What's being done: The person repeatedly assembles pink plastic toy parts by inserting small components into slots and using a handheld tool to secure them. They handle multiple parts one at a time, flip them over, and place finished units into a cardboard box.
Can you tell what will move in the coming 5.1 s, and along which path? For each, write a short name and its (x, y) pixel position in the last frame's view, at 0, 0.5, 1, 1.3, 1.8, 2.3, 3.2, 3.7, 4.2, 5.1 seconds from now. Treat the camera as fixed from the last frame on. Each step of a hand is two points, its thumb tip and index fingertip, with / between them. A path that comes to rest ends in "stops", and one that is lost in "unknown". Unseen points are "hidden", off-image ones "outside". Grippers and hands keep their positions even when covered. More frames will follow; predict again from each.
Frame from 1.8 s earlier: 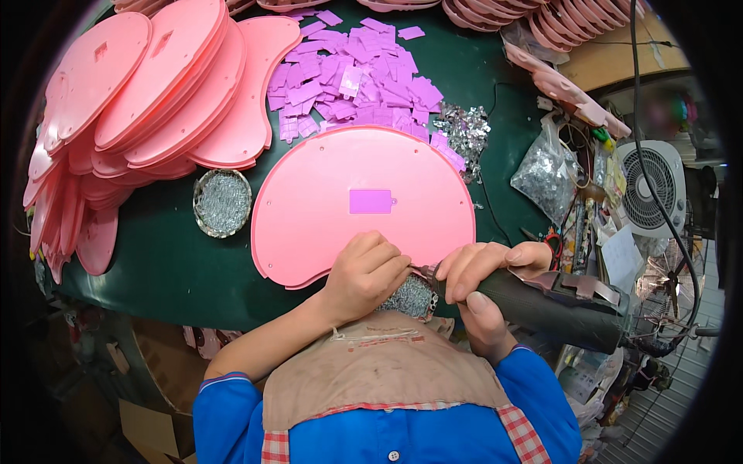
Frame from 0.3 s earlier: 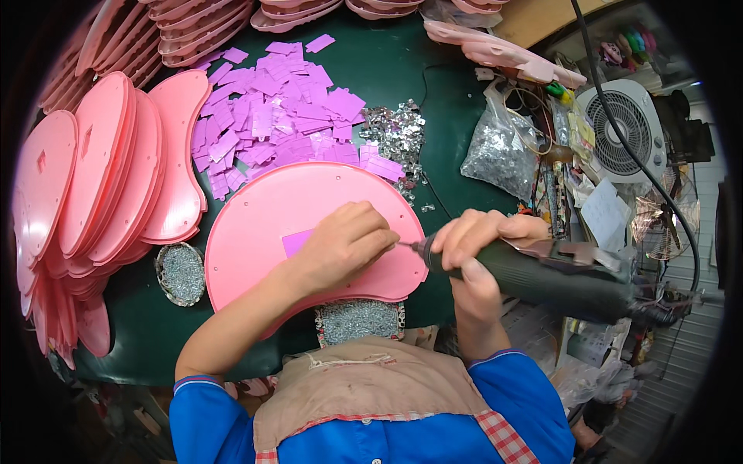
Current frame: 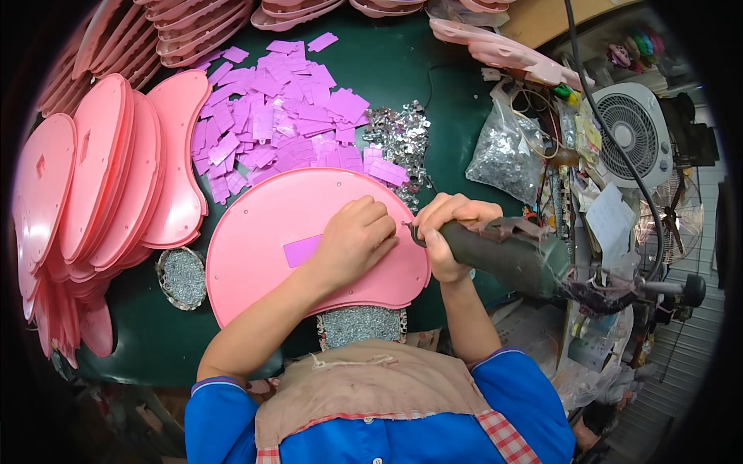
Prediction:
pink toy with purple battery lid: (311, 241) (311, 241) (313, 264) (202, 401) hidden hidden hidden hidden hidden hidden
dark electric screwdriver: (502, 255) (540, 311) (535, 271) (572, 195) (556, 105) stops
pink plastic back cover: (44, 183) (44, 183) (44, 183) (44, 183) (44, 183) (44, 183) hidden (107, 388) (135, 318) (232, 233)
pale pink wired toy shell: (511, 55) (511, 55) (511, 55) (511, 55) (507, 44) (513, 53) (342, 218) (290, 257) (300, 254) (300, 254)
left hand: (392, 240)/(390, 231) (411, 275)/(407, 252) (244, 253)/(214, 235) (166, 415)/(158, 389) (192, 386)/(182, 393) (52, 266)/(37, 260) unknown
right hand: (424, 226)/(461, 204) (475, 296)/(520, 263) (484, 257)/(513, 230) (538, 186)/(548, 179) (525, 80)/(545, 60) (566, 85)/(562, 71) (421, 209)/(426, 192) (339, 170)/(327, 159) (259, 244)/(260, 232) (264, 257)/(266, 258)

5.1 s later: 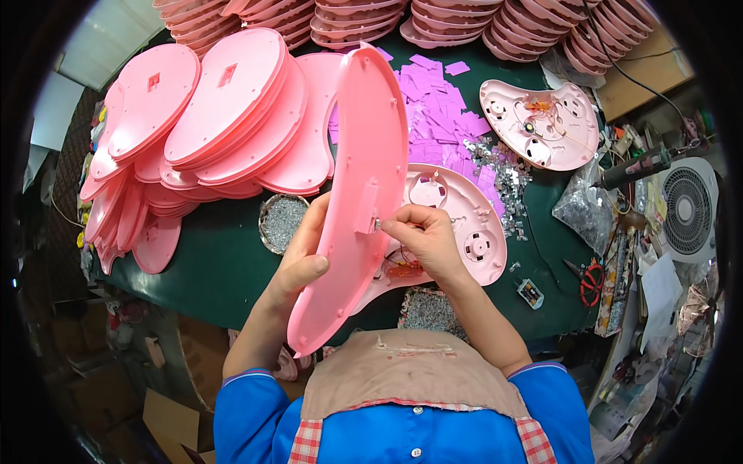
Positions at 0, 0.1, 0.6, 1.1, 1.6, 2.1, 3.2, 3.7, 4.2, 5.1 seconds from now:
pink plastic back cover: (362, 197) (357, 199) (341, 213) (347, 205) (357, 203) (363, 194) (360, 202) (391, 245) (383, 209) (401, 183)
small metal battery contact: hidden hidden hidden hidden hidden hidden hidden (517, 235) (442, 238) hidden
left hand: (327, 257)/(345, 190) (342, 259)/(346, 191) (306, 217)/(331, 185) (336, 251)/(337, 187) (345, 256)/(348, 195) (340, 261)/(352, 199) (315, 219)/(341, 206) (336, 260)/(336, 240) (396, 276)/(401, 252) (396, 196)/(406, 188)
right hand: (383, 228)/(383, 230) (379, 235)/(381, 229) (361, 274)/(368, 223) (525, 207)/(527, 197) (381, 233)/(379, 221) (400, 241)/(388, 227) (406, 249)/(410, 211) (522, 239)/(525, 238) (448, 235)/(445, 225) (530, 288)/(540, 279)

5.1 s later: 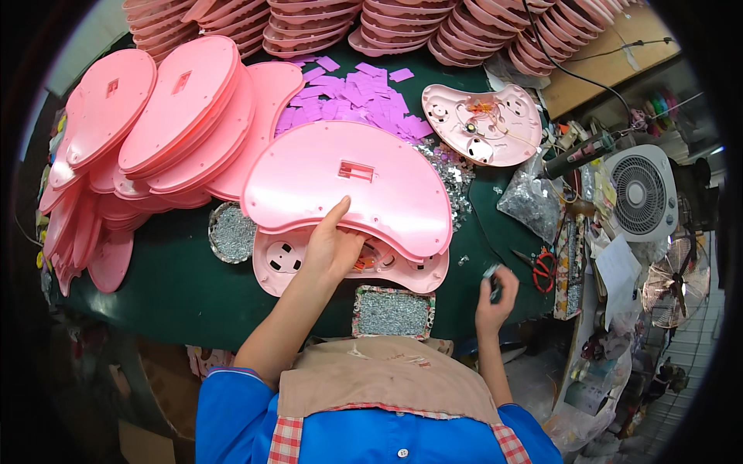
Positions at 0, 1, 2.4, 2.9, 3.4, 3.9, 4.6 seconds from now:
dark electric screwdriver: (577, 155) (577, 155) (577, 155) (577, 155) (577, 155) (577, 155) (575, 228)
pink plastic back cover: (351, 186) (344, 185) (360, 224) stops
purple battery lid: hidden hidden hidden (397, 151) (373, 221) (367, 223) (367, 223)
small battery pack: (493, 282) (410, 179) (474, 263) stops
left hand: (346, 197)/(356, 190) (333, 277)/(351, 284) (306, 171)/(292, 183) (348, 267)/(316, 213) (360, 269)/(357, 221) (379, 319)/(378, 311) (393, 325)/(393, 319)
right hand: (484, 282)/(493, 272) (402, 188)/(406, 169) (408, 167)/(417, 189) (401, 144)/(406, 125) (372, 225)/(375, 213) (502, 190)/(528, 173) (547, 255)/(552, 205)

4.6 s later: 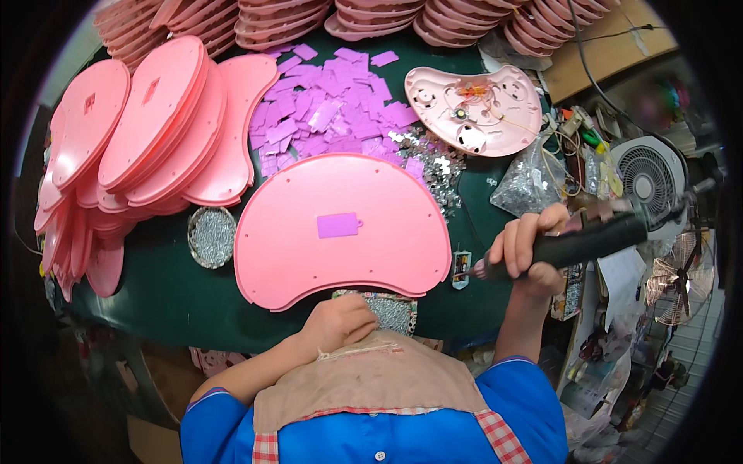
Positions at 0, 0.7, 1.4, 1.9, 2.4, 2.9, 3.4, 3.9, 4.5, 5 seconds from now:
dark electric screwdriver: (569, 247) (431, 346) (437, 349) (440, 234) (373, 238) (325, 190) (251, 229) (224, 293) (234, 333) (237, 348)
left hand: (373, 328)/(372, 322) (354, 297)/(355, 291) (357, 294)/(349, 295) (353, 254)/(348, 249) (326, 237)/(320, 230) (292, 223)/(293, 220) (281, 246)/(264, 229) (253, 256)/(264, 236) (253, 260)/(261, 239) (262, 260)/(270, 236)
right hand: (535, 272)/(544, 211) (387, 342)/(415, 306) (368, 318)/(393, 290) (371, 220)/(395, 190) (328, 237)/(355, 193) (278, 186)/(285, 163) (250, 252)/(256, 189) (238, 301)/(246, 241) (256, 323)/(238, 282) (256, 332)/(237, 296)

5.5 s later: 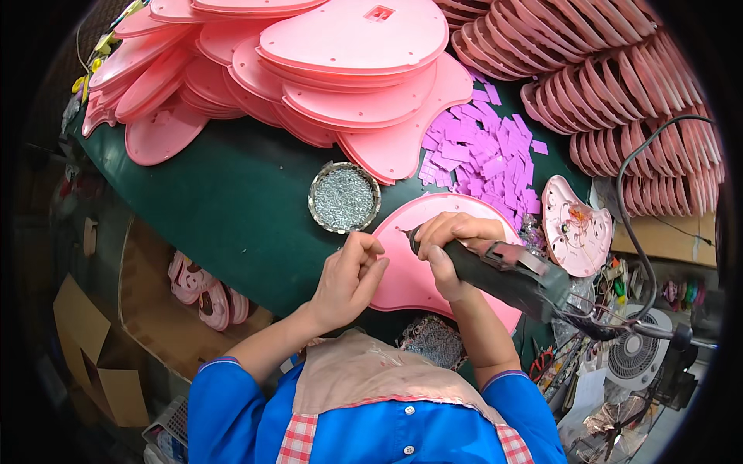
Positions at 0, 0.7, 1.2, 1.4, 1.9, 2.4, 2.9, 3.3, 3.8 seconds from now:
dark electric screwdriver: (499, 273) (515, 320) (467, 327) (451, 328) (549, 351) (542, 364) (548, 369) (559, 389) (562, 394)
left hand: (381, 266)/(374, 253) (385, 274)/(386, 266) (347, 204)/(341, 195) (348, 198)/(343, 195) (408, 289)/(412, 283) (420, 308)/(425, 304) (435, 322)/(435, 317) (461, 332)/(464, 328) (461, 341)/(464, 335)
right hand: (422, 247)/(454, 226) (432, 297)/(475, 272) (392, 309)/(419, 290) (375, 303)/(387, 293) (503, 339)/(547, 313) (485, 343)/(525, 323) (501, 350)/(539, 331) (527, 365)/(557, 355) (536, 378)/(563, 365)

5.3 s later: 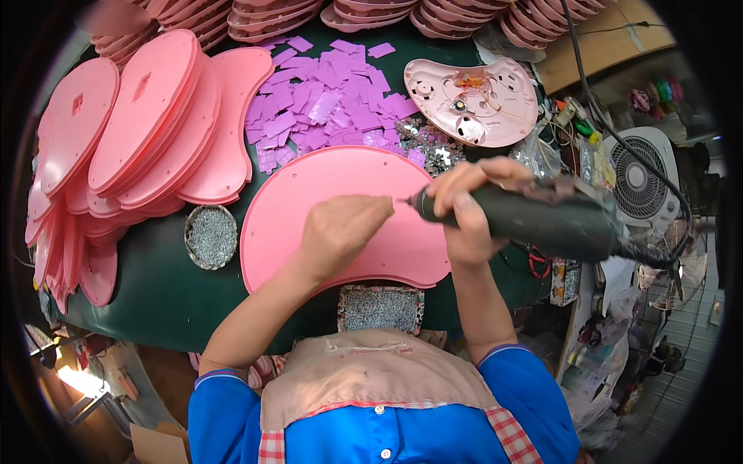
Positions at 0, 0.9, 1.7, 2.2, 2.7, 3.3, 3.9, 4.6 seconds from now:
dark electric screwdriver: (522, 218) (533, 217) (485, 148) (521, 199) (542, 187) (470, 154) (547, 238) (537, 226)
left hand: (383, 215)/(391, 203) (388, 217)/(385, 208) (385, 192)/(379, 187) (394, 197)/(392, 191) (416, 186)/(398, 181) (380, 186)/(373, 183) (410, 283)/(417, 259) (395, 306)/(396, 300)
right hand: (458, 194)/(489, 153) (465, 198)/(504, 161) (417, 144)/(436, 118) (456, 174)/(489, 143) (479, 157)/(507, 131) (402, 146)/(417, 127) (494, 214)/(520, 183) (478, 193)/(509, 175)

